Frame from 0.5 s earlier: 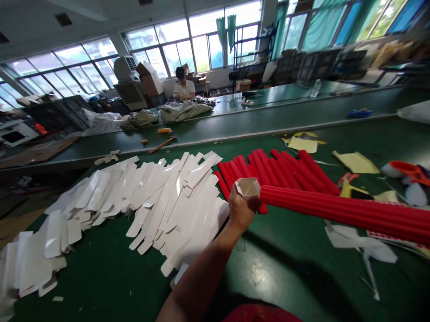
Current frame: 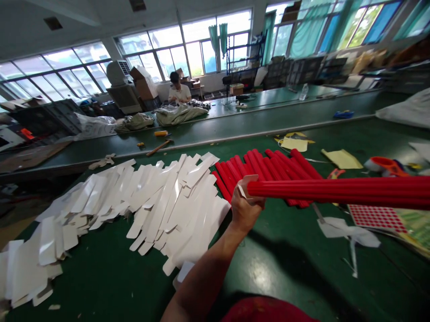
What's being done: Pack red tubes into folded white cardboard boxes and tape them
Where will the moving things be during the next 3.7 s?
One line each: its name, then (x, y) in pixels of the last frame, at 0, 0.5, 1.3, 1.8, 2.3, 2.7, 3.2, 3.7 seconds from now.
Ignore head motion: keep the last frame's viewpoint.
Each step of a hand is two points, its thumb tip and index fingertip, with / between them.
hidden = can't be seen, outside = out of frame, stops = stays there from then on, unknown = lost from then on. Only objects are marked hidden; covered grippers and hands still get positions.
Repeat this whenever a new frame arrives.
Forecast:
long white cardboard box: (247, 192) (254, 202) (244, 182) (244, 190) (244, 194) (244, 194) (248, 193) (250, 191)
left hand: (265, 197)/(251, 182) (274, 202)/(246, 183) (250, 187)/(244, 174) (239, 177)/(239, 177) (245, 184)/(241, 171) (245, 182)/(243, 170) (248, 187)/(254, 173) (249, 186)/(259, 173)

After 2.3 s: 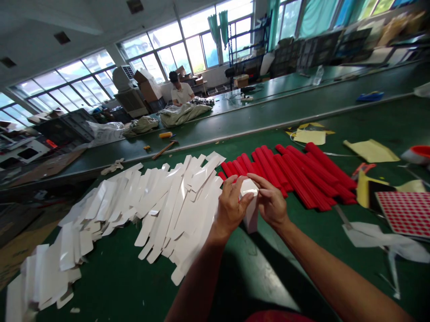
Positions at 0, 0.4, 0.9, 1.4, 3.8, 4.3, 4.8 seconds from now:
long white cardboard box: (251, 206) (252, 205) (256, 203) (258, 201) hidden hidden (273, 193)
left hand: (251, 194)/(246, 178) (252, 192)/(249, 177) (255, 197)/(261, 180) (256, 195)/(268, 180) unknown
right hand: (258, 192)/(248, 178) (241, 201)/(244, 181) (243, 203)/(244, 188) (243, 205)/(246, 191) (417, 192)/outside (410, 190)/(427, 191) unknown

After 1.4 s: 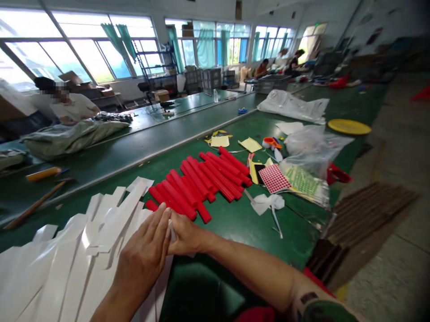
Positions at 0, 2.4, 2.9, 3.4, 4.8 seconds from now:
long white cardboard box: (173, 236) hidden hidden (190, 207) (149, 309)
right hand: (160, 249)/(160, 228) (272, 166)/(278, 166) (269, 166)/(274, 164) unknown

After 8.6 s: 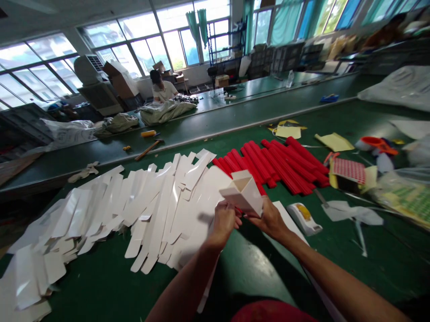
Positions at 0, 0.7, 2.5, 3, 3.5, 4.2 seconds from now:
long white cardboard box: (242, 195) (219, 195) (259, 216) (283, 226) (289, 229) (257, 192)
left hand: (231, 197)/(237, 204) (232, 191)/(215, 183) (270, 213)/(240, 184) (285, 220)/(248, 190) (288, 223)/(259, 200) (255, 187)/(247, 170)
right hand: (247, 212)/(255, 200) (247, 194)/(254, 191) unknown

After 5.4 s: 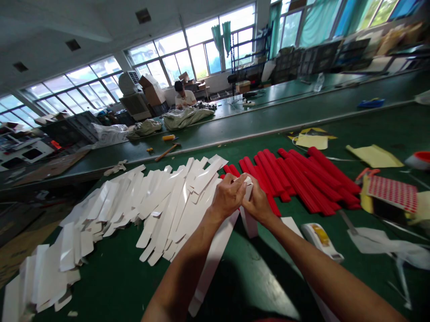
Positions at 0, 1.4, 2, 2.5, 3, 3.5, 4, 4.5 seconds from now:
long white cardboard box: (249, 207) (262, 214) (263, 212) (264, 214) (260, 213) (258, 212) (252, 210) (254, 206)
white and yellow tape dispenser: (322, 241) (319, 240) (334, 231) (303, 210) stops
left hand: (244, 184)/(246, 175) (255, 197)/(266, 185) (257, 197)/(267, 187) (257, 198)/(266, 187) (256, 198)/(263, 187) (254, 198)/(263, 187) (253, 198)/(261, 188) (261, 199)/(257, 177)
right hand: (239, 193)/(243, 175) (324, 253)/(331, 255) (334, 240)/(346, 240) (301, 218)/(311, 218) (302, 210)/(303, 214) (308, 221)/(308, 226) (306, 227)/(314, 232) (263, 194)/(265, 196)

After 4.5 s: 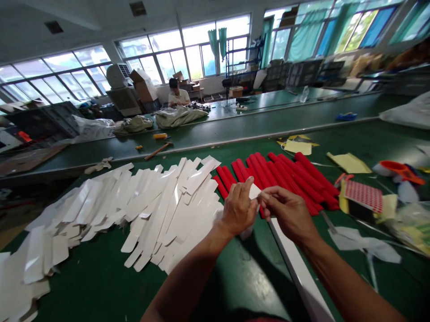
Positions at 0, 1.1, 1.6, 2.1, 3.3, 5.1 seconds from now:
long white cardboard box: (251, 206) (275, 211) (280, 210) (287, 214) (276, 210) (377, 252)
white paper scraps and strips: (364, 244) (364, 244) (369, 251) (373, 258) hidden hidden
left hand: (257, 199)/(254, 178) (258, 208)/(255, 193) (257, 205)/(255, 191) (261, 207)/(260, 193) (252, 201)/(247, 188) (244, 219)/(243, 218)
right hand: (260, 194)/(261, 196) (326, 232)/(327, 233) unknown

